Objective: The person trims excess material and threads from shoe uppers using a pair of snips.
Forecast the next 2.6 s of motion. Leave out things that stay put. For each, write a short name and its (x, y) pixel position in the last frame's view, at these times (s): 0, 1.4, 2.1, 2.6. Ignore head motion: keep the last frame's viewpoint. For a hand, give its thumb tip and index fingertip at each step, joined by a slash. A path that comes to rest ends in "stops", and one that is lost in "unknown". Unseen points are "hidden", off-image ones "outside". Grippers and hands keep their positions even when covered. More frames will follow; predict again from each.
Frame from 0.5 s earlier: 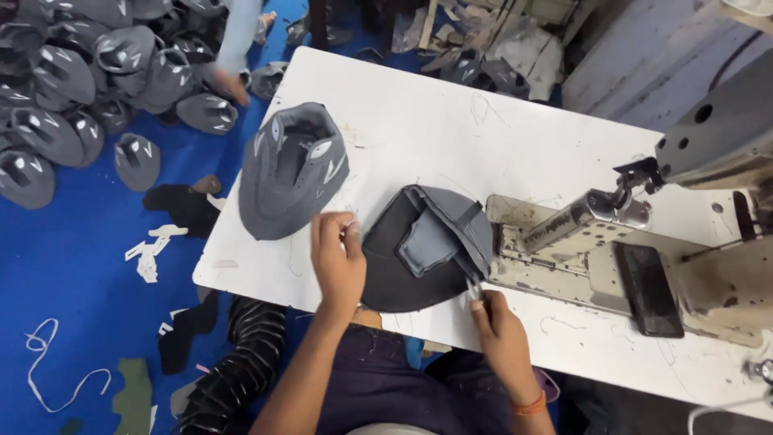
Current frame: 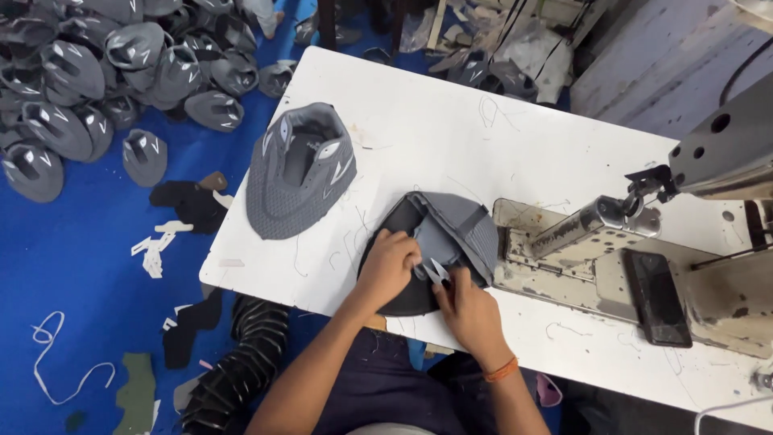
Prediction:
metal thread snips: (438, 274) (419, 264) (420, 268) (415, 272)
left hand: (412, 260)/(411, 262) (401, 250)/(398, 249) (397, 247)/(397, 252) (396, 255)/(395, 258)
right hand: (437, 289)/(453, 279) (421, 275)/(437, 266) (423, 279)/(436, 265) (421, 278)/(433, 274)

